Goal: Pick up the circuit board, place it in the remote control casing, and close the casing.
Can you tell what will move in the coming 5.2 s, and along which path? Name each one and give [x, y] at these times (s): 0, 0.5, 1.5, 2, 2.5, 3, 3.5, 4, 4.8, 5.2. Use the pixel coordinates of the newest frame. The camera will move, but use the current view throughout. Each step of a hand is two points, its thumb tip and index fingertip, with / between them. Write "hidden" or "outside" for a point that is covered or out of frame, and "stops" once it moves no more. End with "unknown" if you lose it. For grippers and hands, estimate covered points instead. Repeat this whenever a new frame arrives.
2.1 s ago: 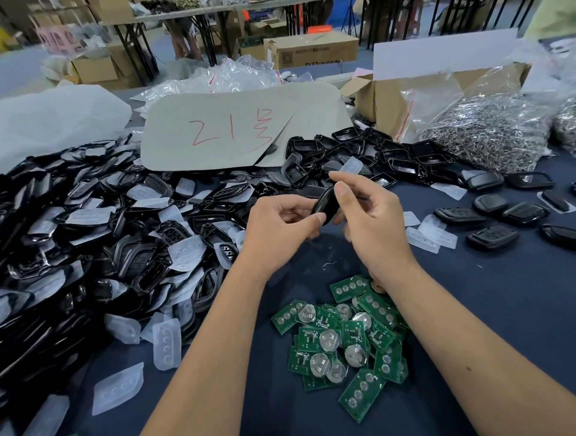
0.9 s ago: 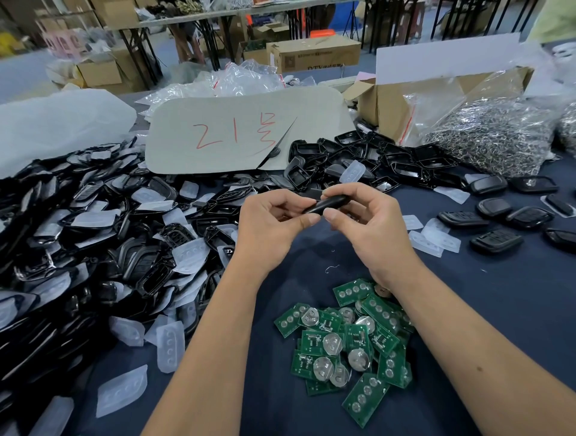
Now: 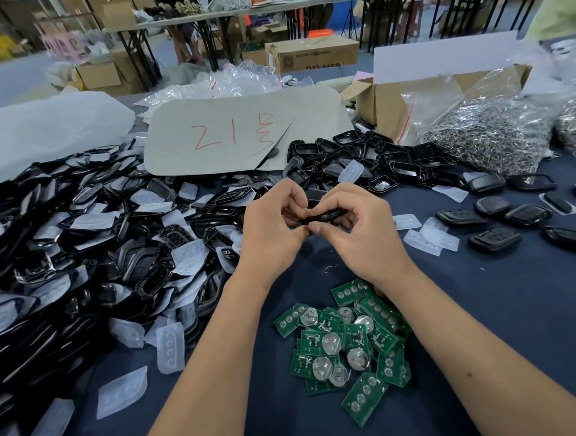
black assembled remote key fob: [324, 216] [322, 203] [314, 207] [333, 191] [492, 190] [475, 193] stops
black remote casing back half: hidden hidden hidden hidden hidden hidden hidden hidden [320, 188] [304, 202]
left hand: [308, 230]/[303, 212] [326, 222]/[314, 213] [328, 226]/[324, 206] [327, 202]/[324, 205] [329, 201]/[334, 206] [325, 204]/[330, 207] [305, 208]/[311, 205] [289, 217]/[298, 207] [263, 203]/[267, 185] [292, 194]/[292, 192]
right hand: [311, 228]/[310, 216] [321, 209]/[332, 187] [331, 197]/[335, 221] [338, 194]/[337, 207] [437, 196]/[445, 186] [341, 211]/[356, 206] [328, 236]/[345, 221] [327, 207]/[333, 203] [337, 172]/[322, 173] [318, 208]/[329, 204]

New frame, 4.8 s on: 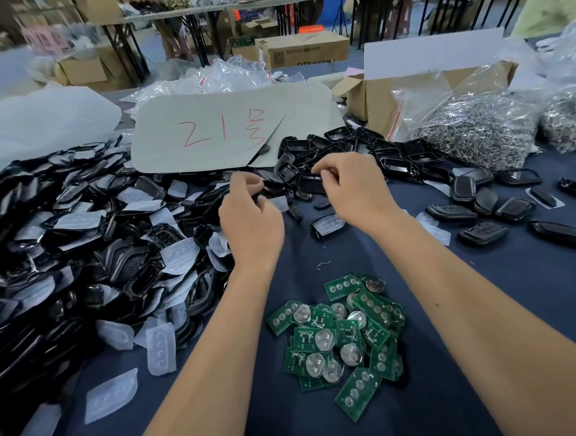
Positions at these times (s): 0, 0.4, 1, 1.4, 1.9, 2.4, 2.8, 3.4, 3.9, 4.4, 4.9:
black remote casing back half: [311, 184] [296, 198] [291, 195] [299, 204] [303, 196] [312, 205] [313, 207] [317, 200] [316, 198] [316, 199] [305, 220]
green circuit board: [343, 286] [343, 286] [315, 195] [326, 193] [331, 188] [321, 193] [318, 202] [319, 199] [318, 198] [318, 199] [305, 221]
black remote cover with button pad: [328, 226] [328, 226] [328, 226] [328, 226] [328, 226] [328, 226] [328, 226] [328, 226] [328, 226] [328, 226] [337, 210]
left hand: [255, 200]/[259, 182] [284, 191]/[283, 189] [291, 198]/[297, 174] [293, 187]/[297, 186] [285, 192]/[288, 197] [296, 195]/[300, 202] [297, 197]/[301, 205] [310, 206]/[299, 203] [311, 207]/[301, 200] [309, 208]/[300, 198] [294, 208]/[294, 201]
right hand: [329, 168]/[313, 169] [310, 205]/[321, 200] [321, 194]/[318, 197] [335, 188]/[339, 191] [343, 181]/[346, 188] [325, 189]/[332, 188] [321, 197]/[326, 198] [318, 194]/[338, 192] [319, 194]/[327, 200] [322, 194]/[325, 203] [333, 212]/[333, 209]

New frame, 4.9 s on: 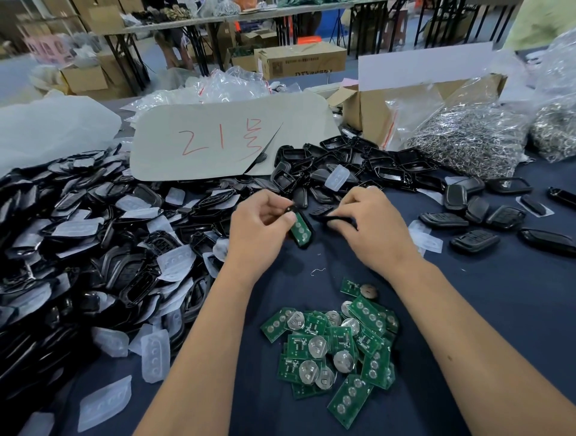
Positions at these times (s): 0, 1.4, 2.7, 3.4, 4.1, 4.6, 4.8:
black remote casing back half: [300, 228] [309, 252] [310, 243] [293, 211] [296, 209] [311, 210] [313, 211]
green circuit board: [300, 229] [309, 250] [310, 242] [293, 210] [296, 208] hidden hidden
black remote cover with button pad: [331, 218] [325, 202] [338, 197] [319, 207] stops
left hand: [289, 216]/[289, 209] [314, 206]/[321, 207] [320, 238]/[306, 228] [294, 218]/[285, 202] [296, 213]/[286, 196] [311, 214]/[306, 205] [310, 213]/[314, 203]
right hand: [328, 220]/[327, 217] [336, 205]/[333, 193] [349, 188]/[341, 185] [331, 199]/[318, 190] [323, 202]/[316, 198] [318, 203]/[322, 196] [317, 202]/[322, 197]

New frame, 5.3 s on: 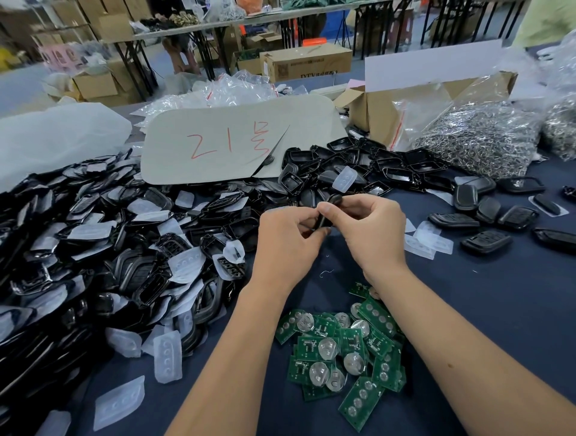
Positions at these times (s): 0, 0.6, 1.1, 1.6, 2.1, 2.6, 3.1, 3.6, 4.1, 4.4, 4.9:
black remote casing back half: [324, 214] [320, 219] [319, 221] [321, 230] [326, 222] [313, 215] [320, 217] [336, 210] [431, 192] [431, 203] [426, 206]
black remote cover with button pad: [327, 211] [321, 217] [320, 218] [322, 227] [326, 219] [314, 212] [320, 214] [336, 209] [431, 190] [431, 201] [426, 203]
left hand: [327, 230]/[324, 224] [314, 231]/[316, 215] [312, 235]/[310, 221] [311, 242]/[311, 228] [318, 237]/[317, 209] [330, 228]/[312, 214] [334, 231]/[323, 215] [325, 214]/[317, 205] [406, 178]/[421, 188] [400, 188]/[422, 202] [320, 215]/[325, 221]
right hand: [319, 202]/[334, 202] [325, 224]/[324, 211] [323, 226]/[324, 214] [318, 239]/[327, 223] [316, 233]/[319, 214] [331, 196]/[326, 218] [331, 196]/[330, 222] [346, 189]/[344, 213] [429, 207]/[424, 205] [423, 215]/[438, 205] [344, 220]/[339, 219]

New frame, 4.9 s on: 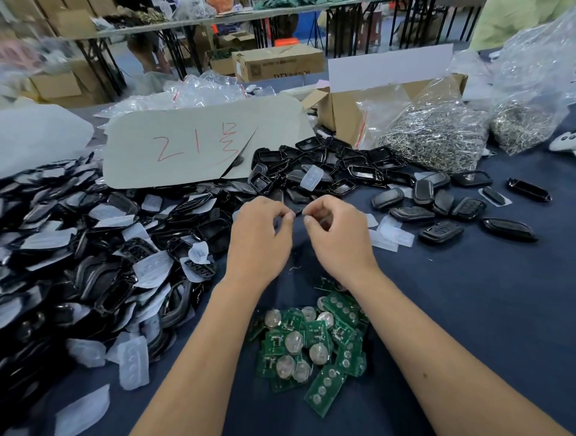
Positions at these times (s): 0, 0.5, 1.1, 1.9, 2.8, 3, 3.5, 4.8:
green circuit board: [328, 284] [328, 284] [328, 284] [301, 253] [289, 215] [288, 216] [288, 220] [291, 213]
left hand: [286, 214]/[291, 219] [254, 213]/[262, 219] [268, 194]/[273, 200] [280, 222]/[274, 201] [266, 221]/[283, 209] [269, 222]/[285, 210] [279, 220]/[284, 211] [272, 213]/[283, 206]
right hand: [309, 217]/[304, 217] [264, 200]/[284, 199] [291, 230]/[297, 221] [305, 263]/[318, 260] [298, 207]/[302, 210] [298, 207]/[302, 212] [295, 209]/[301, 216] [302, 199]/[304, 206]

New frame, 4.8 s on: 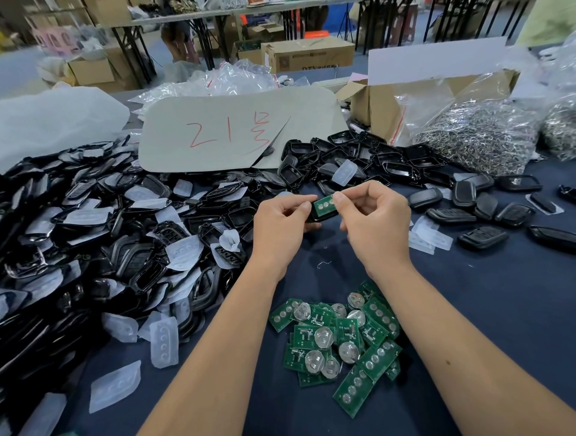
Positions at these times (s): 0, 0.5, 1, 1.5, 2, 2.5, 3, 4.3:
black remote casing back half: [318, 211] [316, 213] [319, 209] [316, 205] [230, 164] [143, 192] [138, 192] [323, 244]
green circuit board: [326, 206] [321, 211] [321, 210] [317, 209] [235, 164] [149, 190] [143, 191] [323, 244]
left hand: [304, 206]/[316, 199] [305, 206]/[317, 202] [308, 211]/[316, 201] [308, 208]/[315, 198] [224, 164]/[230, 144] [133, 190]/[125, 185] [131, 191]/[124, 188] [297, 201]/[299, 199]
right hand: [338, 193]/[339, 200] [331, 200]/[335, 207] [317, 203]/[345, 201] [327, 205]/[328, 205] [261, 163]/[264, 169] [176, 193]/[193, 188] [194, 190]/[194, 187] [331, 185]/[327, 175]

